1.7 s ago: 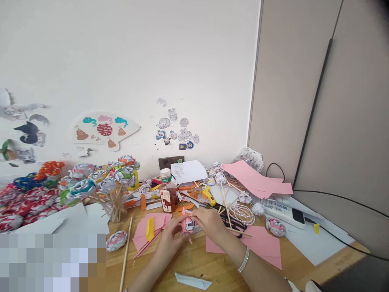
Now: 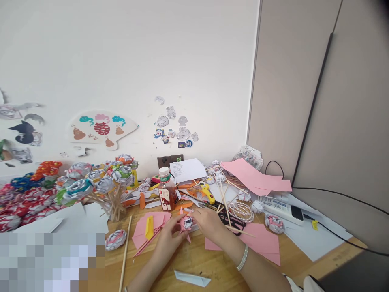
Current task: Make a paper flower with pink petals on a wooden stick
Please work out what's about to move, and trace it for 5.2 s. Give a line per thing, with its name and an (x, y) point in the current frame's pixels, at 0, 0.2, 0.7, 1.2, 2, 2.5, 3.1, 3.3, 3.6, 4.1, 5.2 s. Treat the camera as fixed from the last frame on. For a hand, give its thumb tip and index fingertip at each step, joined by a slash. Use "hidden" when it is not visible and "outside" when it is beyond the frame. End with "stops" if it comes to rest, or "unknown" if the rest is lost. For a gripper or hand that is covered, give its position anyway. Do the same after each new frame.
pink and white paper flower on a wooden stick: (188, 223) (188, 223) (188, 223) (187, 220) (188, 225) (186, 228) (186, 225) (187, 225) (188, 231) (189, 234) (186, 232)
left hand: (186, 232)/(186, 215) (186, 232)/(187, 215) (186, 232)/(186, 214) (187, 228)/(186, 211) (185, 233)/(188, 214) (185, 234)/(190, 217) (184, 232)/(185, 213) (183, 231)/(186, 216) (185, 236)/(190, 221) (186, 237)/(191, 222) (185, 220)/(187, 224)
right hand: (194, 217)/(190, 218) (194, 217)/(191, 218) (193, 216)/(191, 218) (194, 215)/(190, 218) (190, 218)/(187, 219) (188, 222)/(186, 223) (188, 221)/(186, 223) (189, 219)/(188, 222) (187, 225)/(186, 226) (185, 228)/(185, 230) (187, 227)/(189, 228)

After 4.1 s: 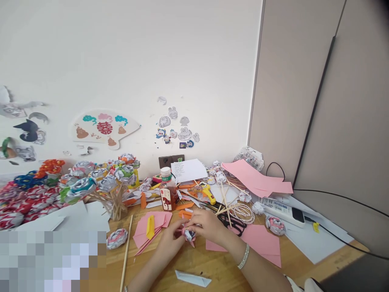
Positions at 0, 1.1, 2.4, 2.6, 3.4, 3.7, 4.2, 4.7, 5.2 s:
pink and white paper flower on a wooden stick: (190, 234) (187, 232) (187, 227) (186, 229) (186, 232) (186, 232) (187, 231) (183, 220) (185, 220)
left hand: (187, 236)/(192, 222) (186, 220)/(187, 224) (182, 218)/(181, 228) (183, 219)/(182, 227) (184, 221)/(184, 227) (184, 221)/(184, 228) (185, 221)/(184, 230) (179, 215)/(178, 218) (180, 217)/(178, 218)
right hand: (186, 228)/(186, 230) (188, 226)/(190, 228) (192, 217)/(189, 218) (188, 223)/(187, 224) (189, 224)/(190, 225) (187, 227)/(190, 227) (189, 225)/(189, 225) (195, 214)/(192, 215) (191, 217)/(190, 217)

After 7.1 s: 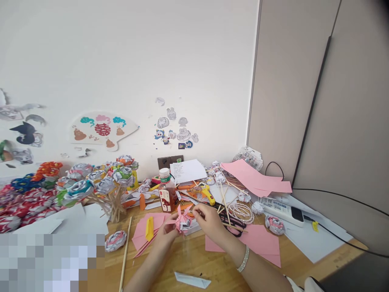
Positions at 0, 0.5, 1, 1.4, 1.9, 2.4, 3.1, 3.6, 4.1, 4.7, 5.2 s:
pink and white paper flower on a wooden stick: (184, 223) (184, 223) (185, 225) (185, 227) (185, 227) (186, 229) (186, 231) (187, 232) (186, 230) (183, 229) (182, 226)
left hand: (182, 232)/(184, 215) (186, 232)/(184, 208) (181, 220)/(183, 214) (179, 218)/(183, 215) (181, 219)/(186, 224) (184, 221)/(184, 232) (186, 222)/(185, 230) (187, 223)/(186, 231) unknown
right hand: (194, 212)/(192, 215) (192, 217)/(188, 217) (190, 218)/(188, 220) (189, 221)/(188, 223) (187, 224)/(188, 224) (188, 222)/(188, 224) (189, 224)/(191, 226) (189, 224)/(192, 226) (188, 222)/(188, 221) stops

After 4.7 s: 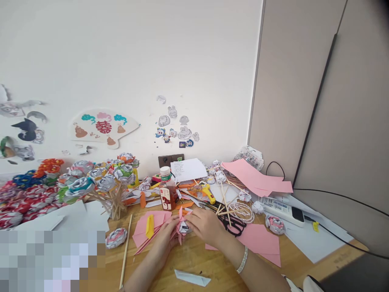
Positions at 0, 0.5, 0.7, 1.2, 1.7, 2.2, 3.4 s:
left hand: (182, 219)/(183, 218) (180, 214)/(182, 221) (181, 215)/(183, 222) (184, 218)/(185, 222) (184, 219)/(184, 225) stops
right hand: (188, 223)/(185, 221) (190, 222)/(187, 222) (187, 223)/(188, 224) stops

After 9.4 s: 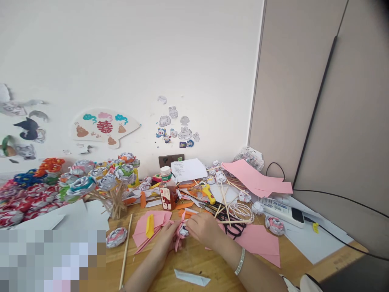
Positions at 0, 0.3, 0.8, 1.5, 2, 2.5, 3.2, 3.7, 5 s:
pink and white paper flower on a wooden stick: (182, 231) (183, 230) (182, 229) (183, 231) (185, 226) (183, 222) (185, 222) stops
left hand: (184, 220)/(182, 229) (184, 219)/(182, 228) (184, 219)/(183, 226) (185, 220)/(180, 228) (183, 219)/(182, 220) (179, 217)/(183, 217) (183, 218)/(185, 221) (185, 221)/(184, 227) (186, 221)/(185, 227)
right hand: (187, 224)/(190, 228) (187, 223)/(191, 227) (187, 223)/(191, 227) (188, 223)/(191, 229) (189, 219)/(190, 221) (192, 219)/(188, 220) (189, 221)/(186, 222) (190, 222)/(189, 228) (190, 228)/(189, 227)

